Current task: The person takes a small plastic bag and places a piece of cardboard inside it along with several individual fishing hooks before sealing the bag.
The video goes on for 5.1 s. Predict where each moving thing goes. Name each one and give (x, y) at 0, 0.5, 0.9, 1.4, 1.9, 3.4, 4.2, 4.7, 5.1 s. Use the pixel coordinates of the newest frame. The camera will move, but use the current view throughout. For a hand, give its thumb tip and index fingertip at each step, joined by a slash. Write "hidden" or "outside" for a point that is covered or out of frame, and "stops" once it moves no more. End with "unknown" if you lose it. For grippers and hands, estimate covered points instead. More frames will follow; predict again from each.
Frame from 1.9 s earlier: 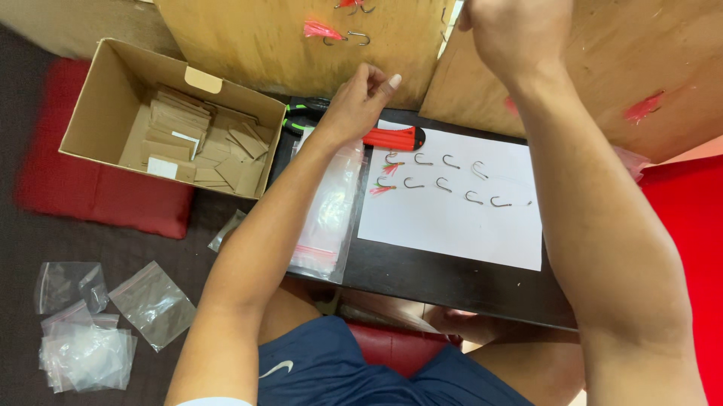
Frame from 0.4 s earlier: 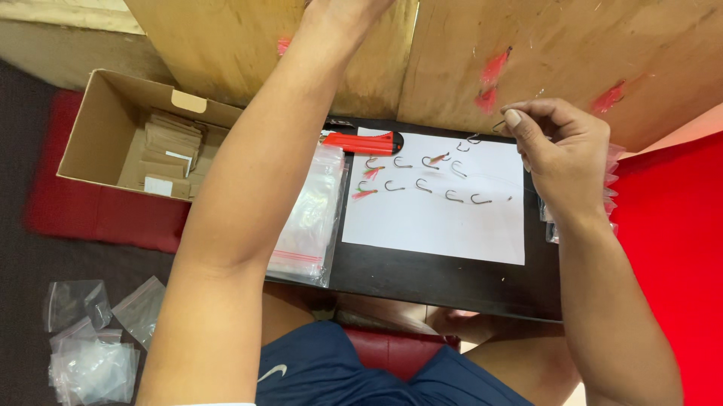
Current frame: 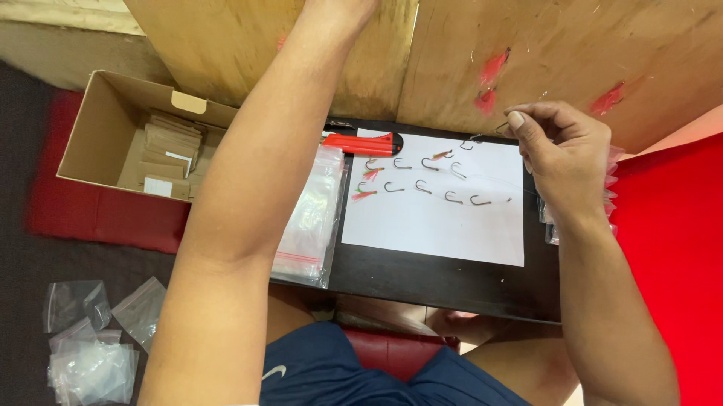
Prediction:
fishing hook rig with pink lure: (465, 145) (449, 153) (442, 153) (439, 152) (448, 166) (422, 214) stops
right hand: (512, 114)/(511, 115) (492, 125)/(489, 127) (482, 124)/(479, 125) (481, 123)/(478, 125) (507, 132)/(505, 134) (493, 228)/(491, 220) (479, 229)/(479, 220) (483, 228)/(484, 217) (484, 228)/(486, 219)

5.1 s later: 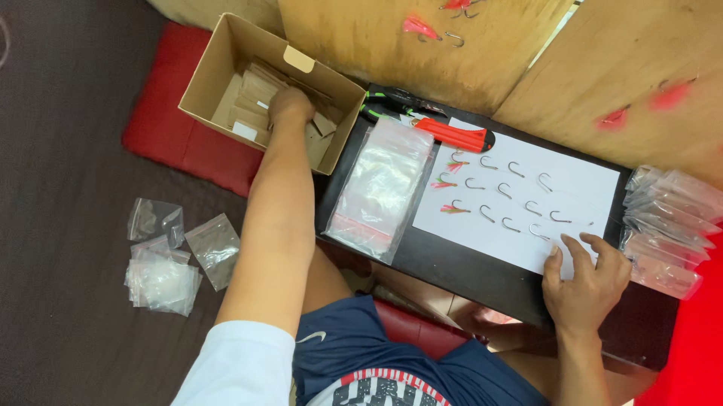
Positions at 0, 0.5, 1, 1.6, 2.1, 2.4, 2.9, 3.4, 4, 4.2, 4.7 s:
fishing hook rig with pink lure: (496, 218) (496, 218) (496, 218) (496, 218) (496, 218) (496, 218) (478, 205) (544, 200) (539, 209) (537, 212) (535, 197)
small brown cardboard piece: hidden hidden (297, 111) (346, 102) (508, 191) (490, 178) (470, 160) (523, 234) (516, 234) (516, 238) (516, 225)
left hand: (305, 113)/(298, 107) (296, 106)/(291, 102) (282, 91)/(288, 100) (331, 81)/(331, 79) (502, 170)/(505, 156) (485, 161)/(485, 148) (463, 149)/(465, 134) (519, 217)/(528, 200) (519, 220)/(535, 203) (519, 223)/(542, 200) (519, 212)/(542, 189)
right hand: (561, 246)/(566, 238) (560, 245)/(564, 235) (564, 248)/(567, 238) (569, 246)/(569, 237) (535, 186)/(527, 186) (504, 192)/(505, 185) (490, 213)/(488, 206) (553, 205)/(547, 201) (540, 221)/(529, 216) (536, 224)/(526, 219) (528, 209)/(515, 205)

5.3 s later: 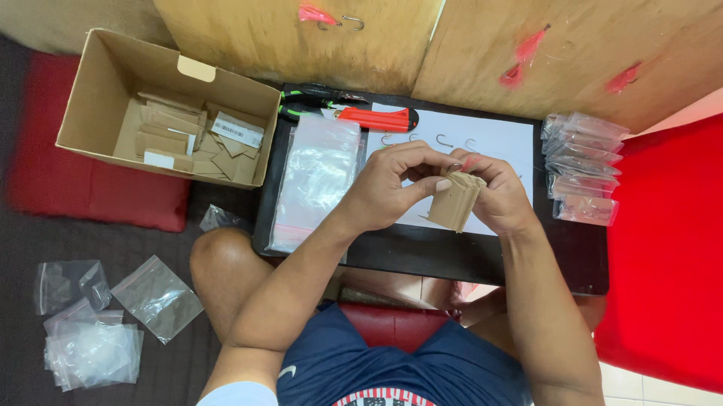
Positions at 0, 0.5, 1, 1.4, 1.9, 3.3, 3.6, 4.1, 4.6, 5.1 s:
fishing hook rig with pink lure: (461, 167) (451, 163) (454, 155) (449, 154) (441, 152) (434, 148) (436, 156) (428, 190) (441, 182) (447, 179)
small brown cardboard piece: (455, 201) (451, 190) (446, 181) (448, 174) (436, 172) (435, 143) (431, 163) (425, 195) (428, 185) (441, 184)
left hand: (449, 181)/(458, 162) (444, 171)/(454, 140) (435, 165)/(440, 131) (439, 160)/(441, 133) (436, 157)/(440, 138) (414, 138)/(410, 120) (428, 163)/(433, 121) (434, 183)/(438, 176) (436, 183)/(436, 169) (445, 181)/(441, 163)
right hand: (460, 181)/(456, 177) (451, 176)/(453, 177) (465, 173)/(454, 174) (439, 171)/(446, 172) (431, 170)/(438, 175) (457, 158)/(457, 151) (465, 157)/(454, 156) (468, 177)/(442, 175) (471, 172)/(467, 169) (464, 168)/(456, 165)

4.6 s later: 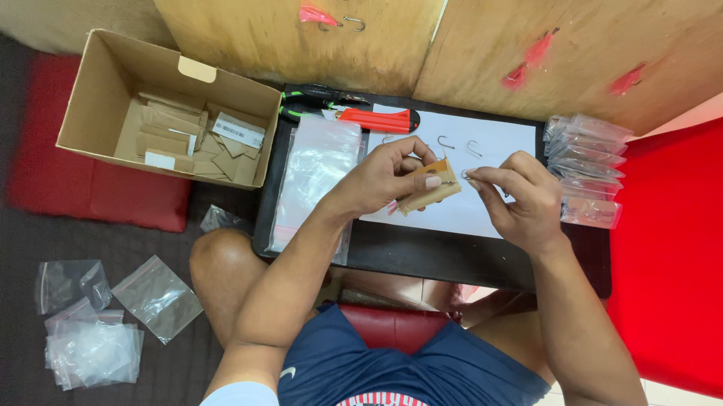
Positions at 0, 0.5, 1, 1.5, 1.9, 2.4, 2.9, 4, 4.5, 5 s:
fishing hook rig with pink lure: (443, 184) (448, 181) (432, 171) (424, 165) (419, 160) (417, 153) (423, 141) (427, 143) (435, 153) (445, 148)
small brown cardboard piece: (429, 187) (442, 186) (432, 166) (423, 161) (419, 156) (414, 148) (417, 142) (420, 139) (421, 136) (428, 137)
left hand: (437, 185)/(437, 171) (446, 183)/(442, 165) (432, 154)/(425, 144) (424, 147)/(416, 132) (416, 141)/(410, 128) (412, 134)/(404, 125) (415, 138)/(409, 127) (414, 145)/(420, 133) (416, 143)/(420, 131) (420, 149)/(424, 134)
right hand: (473, 174)/(469, 171) (465, 170)/(457, 167) (463, 156)/(455, 149) (454, 149)/(453, 145) (452, 143)/(451, 142) (436, 153)/(433, 149) (430, 154)/(435, 153) (458, 165)/(459, 156) (449, 170)/(450, 165) (468, 164)/(463, 164)

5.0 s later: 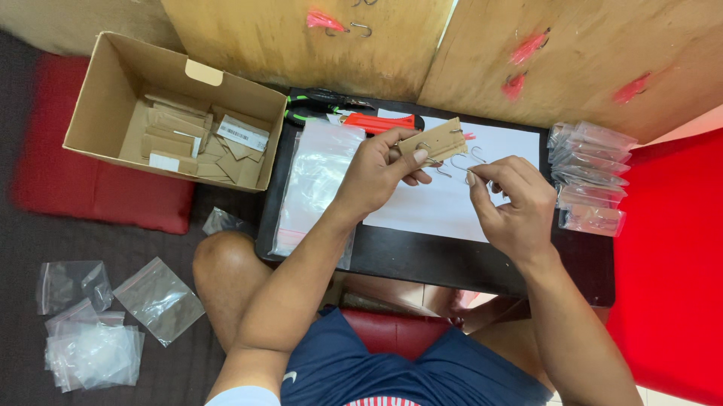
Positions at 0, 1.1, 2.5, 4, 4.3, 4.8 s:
fishing hook rig with pink lure: (450, 155) (471, 173) (466, 156) (471, 164) (469, 163) (468, 169)
small brown cardboard piece: (433, 143) (451, 179) (452, 163) (456, 167) (455, 170) (454, 175)
left hand: (425, 155)/(429, 140) (438, 190)/(450, 179) (444, 176)/(450, 157) (448, 183)/(450, 165) (448, 183)/(445, 174) (458, 188)/(455, 172)
right hand: (473, 171)/(468, 171) (497, 165)/(492, 168) (483, 159)/(473, 165) (481, 175)/(484, 169) (477, 171)/(478, 165) (468, 173)/(482, 182)

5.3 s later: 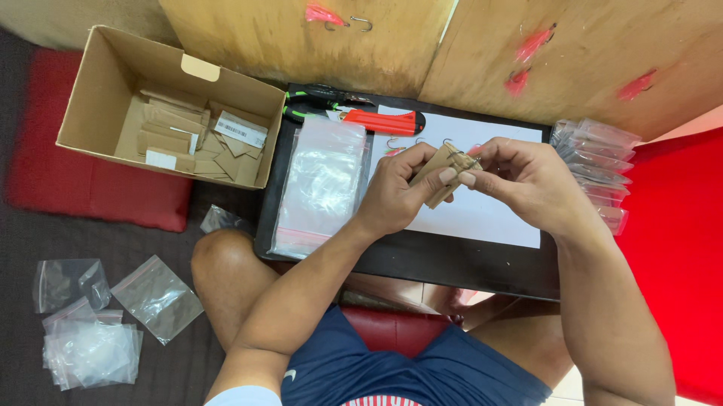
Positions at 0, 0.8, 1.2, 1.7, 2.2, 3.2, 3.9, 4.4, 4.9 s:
fishing hook rig with pink lure: (458, 164) (445, 155) (441, 149) (436, 140) (426, 144) (417, 146) (446, 120) (448, 127) (454, 135)
small brown cardboard piece: (444, 175) (432, 168) (428, 163) (426, 156) (420, 162) (413, 159) (440, 135) (439, 138) (441, 147)
left hand: (453, 171)/(450, 175) (440, 163)/(443, 164) (435, 154)/(435, 151) (427, 151)/(432, 151) (435, 151)/(434, 145) (430, 147)/(425, 137) (432, 154)/(430, 142) (438, 155)/(435, 136) (437, 160)/(442, 142)
right hand: (465, 175)/(466, 167) (456, 152)/(458, 154) (443, 162)/(441, 166) (437, 163)/(433, 165) (430, 166)/(431, 170) (420, 168)/(424, 161) (441, 146)/(442, 137) (447, 147)/(443, 142) (479, 135)/(475, 132)

